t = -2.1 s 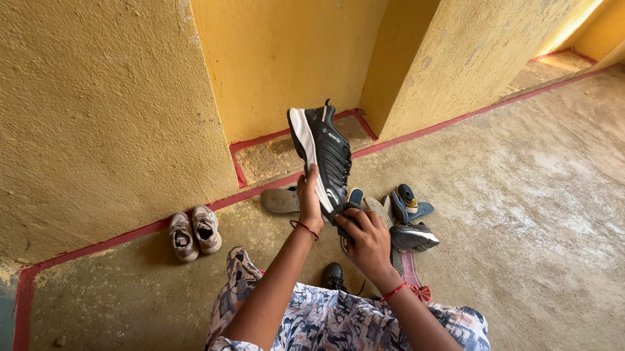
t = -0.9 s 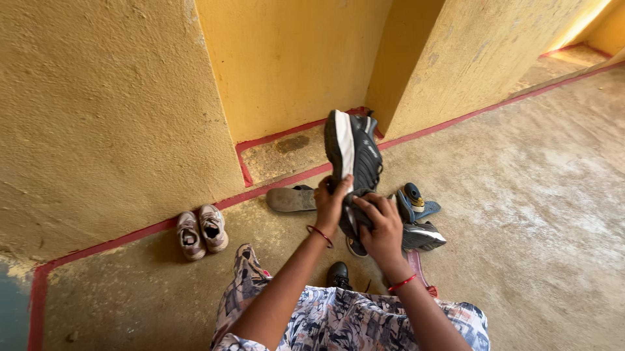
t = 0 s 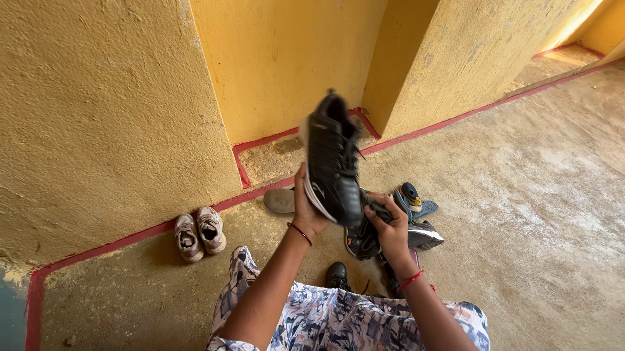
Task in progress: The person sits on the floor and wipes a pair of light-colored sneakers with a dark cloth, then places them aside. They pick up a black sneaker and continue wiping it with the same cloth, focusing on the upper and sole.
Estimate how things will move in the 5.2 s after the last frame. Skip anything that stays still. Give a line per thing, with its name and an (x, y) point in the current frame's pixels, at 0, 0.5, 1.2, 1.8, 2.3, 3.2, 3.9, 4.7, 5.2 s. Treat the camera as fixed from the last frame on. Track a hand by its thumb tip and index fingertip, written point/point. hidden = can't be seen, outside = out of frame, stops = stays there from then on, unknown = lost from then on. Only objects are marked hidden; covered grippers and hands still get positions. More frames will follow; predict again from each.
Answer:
black sneaker with white sole: (332, 161) (330, 160) (333, 162) (329, 161) (329, 161) (336, 157) (354, 166) (370, 175) (365, 195)
dark cloth: (373, 222) (370, 226) (375, 222) (373, 216) (377, 214) (375, 224) (360, 210) (383, 206) (389, 213)
left hand: (302, 163)/(337, 162) (300, 163)/(333, 163) (301, 166)/(333, 163) (297, 167)/(332, 160) (300, 168)/(342, 164) (304, 161)/(331, 154) (341, 175)/(340, 170) (375, 212)/(348, 177) (359, 233)/(346, 177)
right hand: (366, 209)/(367, 198) (364, 208)/(363, 200) (368, 206)/(365, 198) (362, 217)/(363, 205) (368, 209)/(368, 199) (368, 210)/(366, 201) (362, 220)/(357, 200) (381, 212)/(376, 190) (382, 208)/(374, 201)

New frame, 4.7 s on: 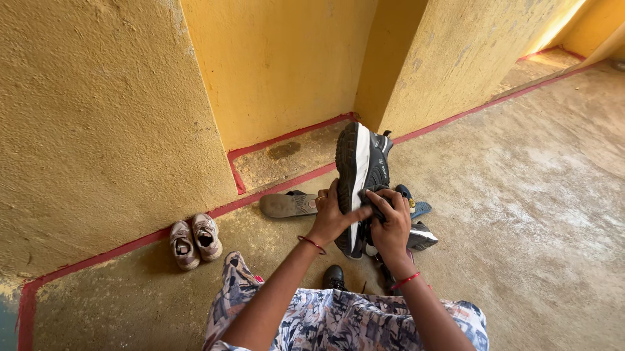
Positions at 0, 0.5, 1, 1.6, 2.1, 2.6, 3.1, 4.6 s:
black sneaker with white sole: (362, 177) (359, 197) (347, 197) (347, 199) (356, 212) (368, 192) (362, 191) (335, 210)
dark cloth: (376, 208) (382, 213) (370, 209) (378, 203) (412, 209) (412, 230) (397, 229) (345, 196)
left hand: (369, 214)/(341, 180) (353, 235)/(339, 180) (342, 229)/(328, 176) (342, 231)/(330, 176) (338, 240)/(340, 181) (341, 228)/(331, 168) (343, 231)/(341, 178) (326, 173)/(348, 175)
right hand: (375, 214)/(368, 192) (375, 210)/(367, 202) (367, 215)/(359, 201) (379, 206)/(371, 191) (415, 188)/(414, 182) (410, 190)/(396, 192) (377, 214)/(376, 210) (348, 217)/(335, 206)

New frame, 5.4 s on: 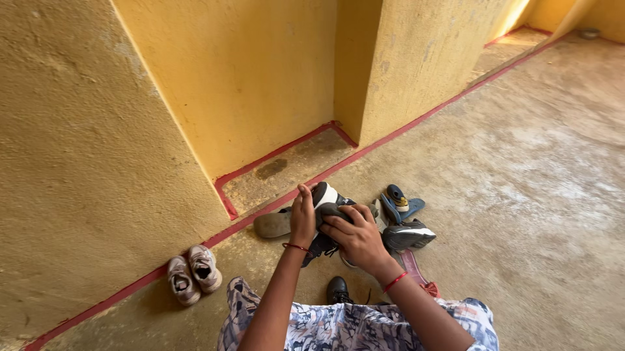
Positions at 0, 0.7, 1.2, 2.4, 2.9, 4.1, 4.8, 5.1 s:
black sneaker with white sole: (325, 222) (322, 230) (337, 235) (336, 240) (333, 228) (325, 183) (312, 178) (321, 185)
dark cloth: (331, 214) (336, 212) (368, 213) (352, 213) (365, 205) (365, 186) (338, 203) (336, 189)
left hand: (304, 187)/(316, 184) (320, 195)/(315, 184) (325, 206)/(335, 195) (310, 189)/(325, 193) (296, 181)/(313, 185) (335, 193)/(301, 178) (314, 190)/(289, 182) (330, 200)/(306, 186)
right hand: (340, 231)/(324, 224) (344, 234)/(329, 224) (357, 212)/(353, 203) (354, 228)/(351, 220) (357, 208)/(352, 200) (353, 190)/(367, 169) (340, 216)/(328, 197) (340, 206)/(330, 185)

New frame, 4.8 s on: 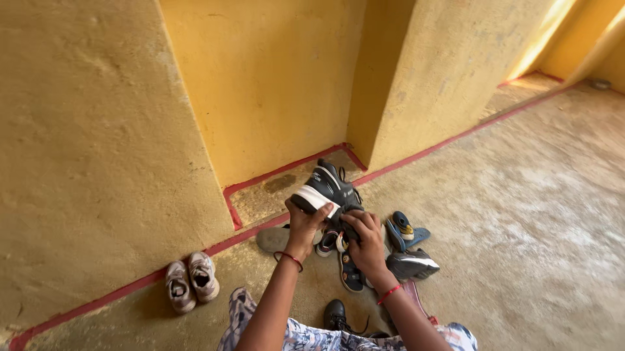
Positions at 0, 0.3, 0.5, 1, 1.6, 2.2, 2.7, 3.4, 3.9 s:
black sneaker with white sole: (327, 195) (336, 203) (329, 199) (339, 200) (342, 198) (331, 197) (334, 227) (318, 204) (325, 200)
dark cloth: (352, 222) (352, 209) (357, 213) (342, 223) (359, 219) (350, 224) (368, 218) (364, 218) (349, 218)
left hand: (329, 207)/(304, 196) (344, 219)/(320, 202) (330, 208)/(308, 195) (324, 204)/(310, 193) (342, 215)/(320, 196) (338, 215)/(305, 190) (349, 260)/(345, 213) (344, 242)/(339, 200) (329, 210)/(300, 188)
right hand: (352, 235)/(343, 215) (354, 226)/(346, 204) (358, 226)/(353, 205) (351, 238)/(342, 222) (361, 225)/(359, 211) (351, 237)/(345, 215) (370, 227)/(361, 211) (365, 227)/(358, 208) (350, 230)/(345, 215)

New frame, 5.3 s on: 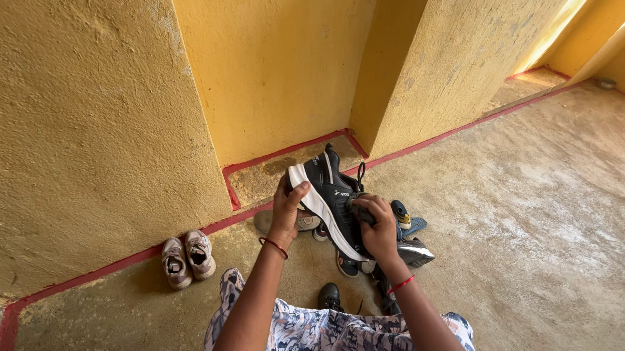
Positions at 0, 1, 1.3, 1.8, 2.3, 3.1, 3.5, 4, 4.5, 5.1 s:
black sneaker with white sole: (334, 205) (311, 190) (309, 182) (308, 183) (323, 191) (332, 199) (330, 200) (327, 198) (333, 198) (338, 199)
dark cloth: (361, 210) (379, 249) (371, 247) (373, 224) (373, 230) (356, 223) (348, 223) (344, 224) stops
left hand: (306, 185)/(299, 170) (252, 174)/(265, 163) (265, 171)/(281, 168) (279, 170)/(302, 164) (307, 176)/(306, 173) (325, 183)/(315, 180) (321, 181)/(315, 179) (316, 180)/(320, 186) (324, 185)/(323, 184) (329, 186)/(319, 181)
right hand: (363, 220)/(355, 203) (378, 210)/(362, 204) (366, 213)/(357, 202) (367, 217)/(369, 199) (372, 208)/(366, 201) (342, 223)/(340, 212) stops

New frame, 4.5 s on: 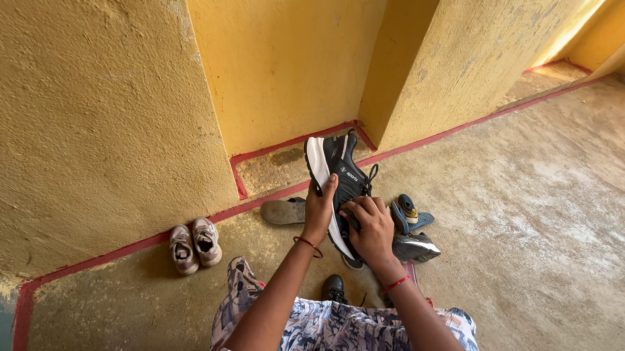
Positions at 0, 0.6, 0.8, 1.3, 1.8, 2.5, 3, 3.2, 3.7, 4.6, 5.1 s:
black sneaker with white sole: (341, 191) (345, 192) (332, 190) (323, 182) (331, 184) (349, 193) (344, 193) (357, 195) (346, 192) (345, 194) (360, 201)
dark cloth: (352, 216) (351, 220) (357, 225) (347, 221) (345, 218) (358, 215) (365, 216) (365, 217) (372, 213) (377, 215) (380, 210)
left hand: (332, 178)/(331, 176) (337, 178)/(327, 174) (323, 173)/(320, 169) (312, 169)/(315, 168) (320, 173)/(329, 179) (340, 182)/(332, 177) (338, 182)/(326, 171) (348, 188)/(341, 181) (340, 181)/(327, 170) (330, 177)/(335, 179) (354, 193)/(347, 182)
right hand: (343, 213)/(345, 205) (345, 217)/(346, 208) (351, 217)/(352, 210) (342, 217)/(343, 209) (341, 217)/(343, 208) (351, 208)/(354, 201) (355, 210)/(359, 204) (356, 207)/(359, 201) (361, 206)/(368, 202) (367, 205)/(372, 202) (370, 201)/(376, 197)

